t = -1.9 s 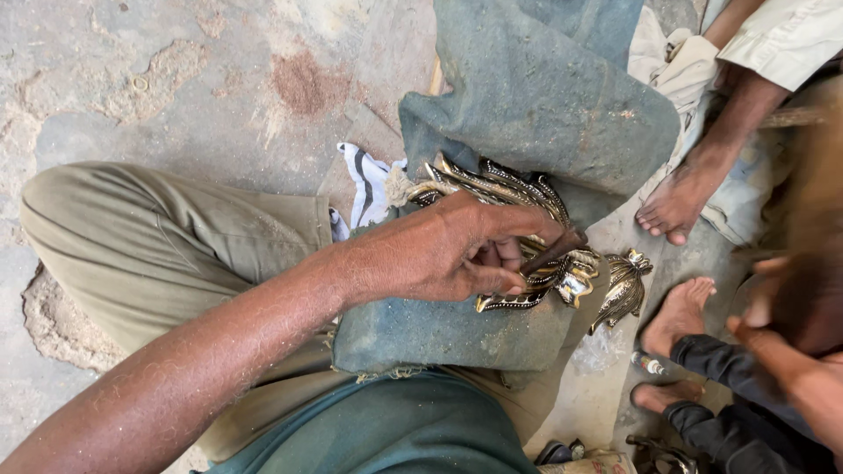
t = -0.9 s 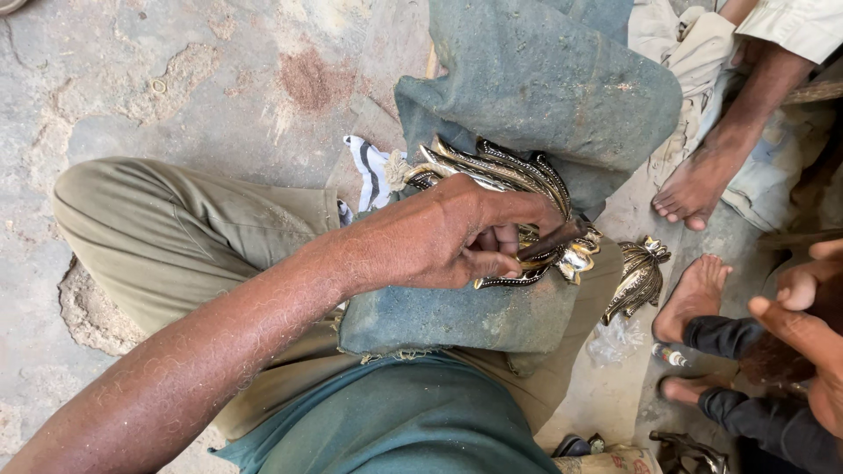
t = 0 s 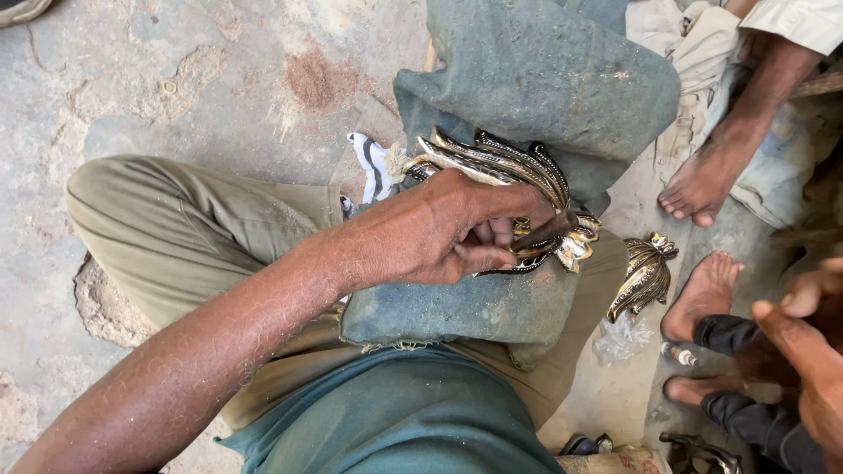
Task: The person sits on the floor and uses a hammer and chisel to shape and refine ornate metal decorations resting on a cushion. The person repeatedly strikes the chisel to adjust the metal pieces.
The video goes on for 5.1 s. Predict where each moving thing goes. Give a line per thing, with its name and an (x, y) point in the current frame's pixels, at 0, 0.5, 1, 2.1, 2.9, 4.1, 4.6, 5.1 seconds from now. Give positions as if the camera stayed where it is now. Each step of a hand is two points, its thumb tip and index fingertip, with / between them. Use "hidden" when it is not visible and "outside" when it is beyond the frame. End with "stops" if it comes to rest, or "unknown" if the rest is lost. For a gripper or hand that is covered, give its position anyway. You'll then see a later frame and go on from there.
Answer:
small dark metal chisel: (541, 233) (505, 182) (573, 209) (580, 226) (572, 228) stops
flat wooden mallet stick: (790, 349) (739, 256) (746, 308) (697, 255) (707, 248) (751, 257) (681, 268) (766, 255)
left hand: (509, 265)/(545, 216) (491, 231)/(511, 174) (532, 239)/(565, 205) (541, 245)/(594, 206) (537, 250)/(586, 202) (524, 256)/(578, 210) (527, 255)/(574, 218) (527, 261)/(571, 217)
right hand: (743, 329)/(743, 292) (645, 322)/(668, 288) (667, 314)/(693, 314) (672, 319)/(691, 285) (660, 324)/(672, 296) (670, 327)/(687, 301) (676, 330)/(680, 309) (674, 319)/(691, 290)

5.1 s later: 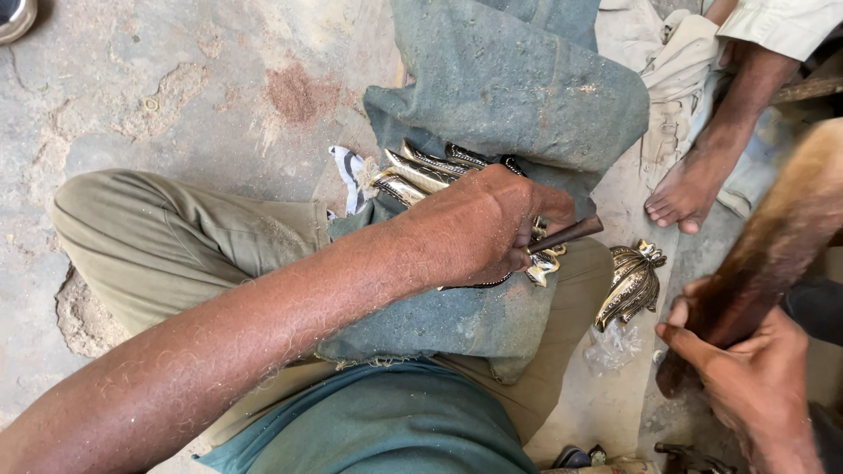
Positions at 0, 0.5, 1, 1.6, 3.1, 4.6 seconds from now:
flat wooden mallet stick: (764, 257) (676, 266) (772, 259) (753, 239) (796, 234) outside
left hand: (523, 267)/(565, 223) (521, 265)/(563, 225) (526, 262)/(577, 215) (523, 264)/(569, 225) (517, 270)/(559, 233) (515, 265)/(548, 230)
right hand: (674, 324)/(691, 294) (687, 333)/(688, 305) (685, 330)/(707, 296) (690, 323)/(704, 297) (727, 325)/(734, 297) (763, 313)/(772, 274)

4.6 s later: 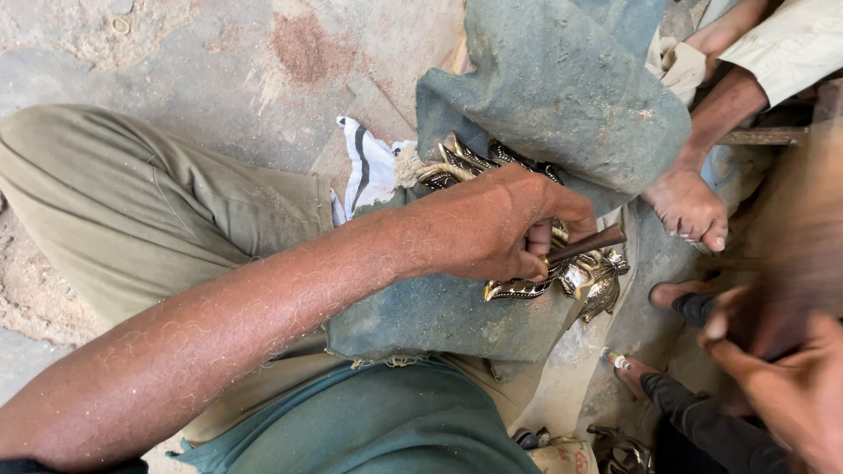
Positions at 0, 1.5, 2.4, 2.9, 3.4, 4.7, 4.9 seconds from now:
small dark metal chisel: (584, 246) (569, 223) (574, 232) (566, 229) (579, 219) (569, 258) (575, 263)
flat wooden mallet stick: (797, 263) outside (821, 337) (820, 336) (827, 270) (703, 310) (709, 316)
left hand: (539, 272)/(580, 243) (545, 267)/(577, 219) (539, 268)/(587, 218) (533, 264)/(575, 210) (541, 264)/(590, 212) (523, 273)/(589, 245) (531, 276)/(607, 243)
right hand: (709, 343)/(724, 311) (770, 298)/(780, 291) (810, 297)/(838, 295) (765, 320)/(822, 301) (697, 353)/(736, 328) (629, 368)/(665, 338) (617, 372)/(649, 356)

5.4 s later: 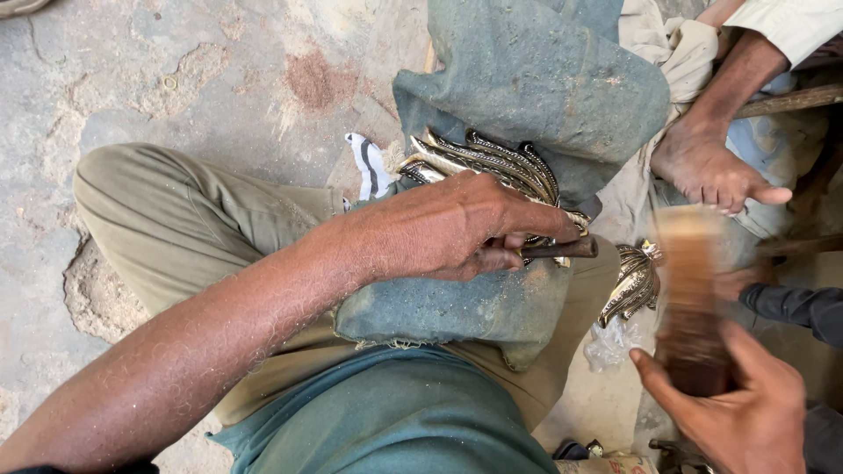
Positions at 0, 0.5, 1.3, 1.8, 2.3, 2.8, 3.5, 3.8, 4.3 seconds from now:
small dark metal chisel: (558, 249) (562, 254) (564, 257) (562, 255) (566, 252) (563, 246) (479, 142) (482, 158) (560, 191)
flat wooden mallet stick: (690, 303) (757, 303) (775, 394) (791, 317) (796, 368) (808, 380) (728, 402) (691, 390) (685, 327)
left hand: (520, 268)/(581, 227) (510, 271)/(581, 237) (518, 279)/(585, 236) (520, 280)/(585, 237) (515, 273)/(578, 245) (528, 274)/(578, 233) (474, 191)/(480, 137) (477, 209)/(489, 164) (529, 232)/(555, 194)
right hand: (642, 367)/(666, 347) (644, 362)/(670, 348) (731, 348)/(740, 325) (680, 367)/(710, 352) (730, 367)/(724, 342) (738, 363)/(761, 347) (627, 338)/(661, 331) (597, 338)/(626, 344) (599, 314)/(626, 303)

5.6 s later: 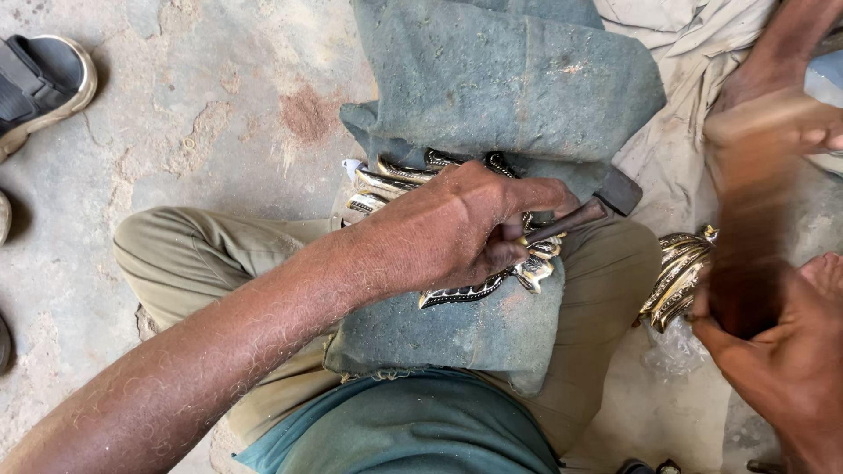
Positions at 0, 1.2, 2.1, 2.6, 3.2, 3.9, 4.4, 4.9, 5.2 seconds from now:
small dark metal chisel: (564, 224) (523, 193) (520, 186) (518, 187) (518, 193) (518, 199) (520, 202) (503, 199) (478, 188)
flat wooden mallet stick: (753, 217) (776, 259) (684, 180) (691, 171) (815, 168) (709, 153) (841, 216) (736, 190) (795, 300)
left hand: (513, 248)/(576, 200) (508, 235)/(517, 189) (493, 230)/(521, 174) (497, 233)/(518, 173) (506, 239)/(524, 168) (495, 247)/(515, 180) (495, 248)/(512, 193) (489, 237)/(511, 179) (473, 234)/(464, 195)
right hand: (693, 308)/(706, 279) (689, 309)/(722, 280) (749, 300)/(732, 226) (729, 258)/(735, 230) (745, 244)/(760, 246) (756, 268)/(760, 243) (758, 265)/(761, 279) (731, 297)/(762, 246) (757, 270)/(775, 268)

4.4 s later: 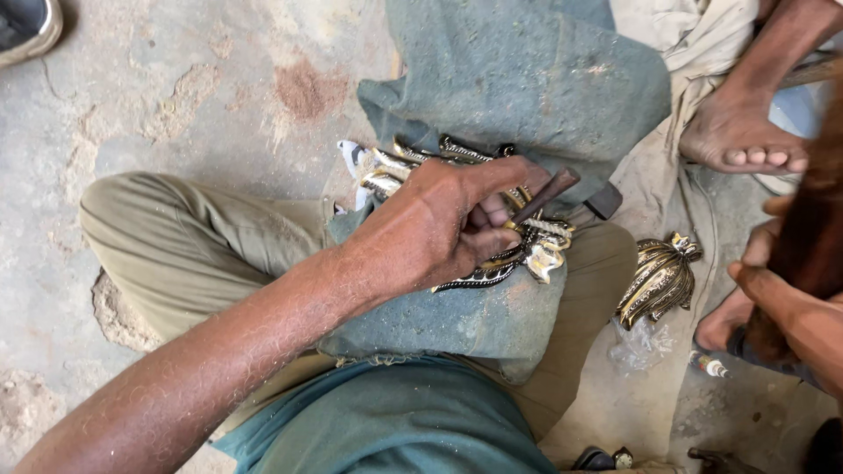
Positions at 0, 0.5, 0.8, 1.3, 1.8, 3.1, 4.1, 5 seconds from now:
small dark metal chisel: (543, 198) (532, 193) (501, 180) (503, 182) (509, 186) (519, 195) (530, 227) (531, 226)
flat wooden mallet stick: (810, 230) (724, 200) (781, 305) (643, 170) (608, 139) (773, 288) (805, 315) (691, 234)
left hand: (512, 242)/(536, 187) (512, 231)/(545, 172) (491, 226)/(485, 185) (492, 227)/(504, 173) (494, 231)/(513, 169) (493, 238)/(532, 175) (495, 260)/(546, 206) (503, 258)/(555, 206)
right hand: (734, 271)/(734, 285) (712, 300)/(743, 254) (749, 276)/(764, 275) (718, 242)/(681, 145) (689, 223)/(676, 133) (645, 303)/(683, 275) (723, 338)/(725, 314) (689, 320)/(701, 297)

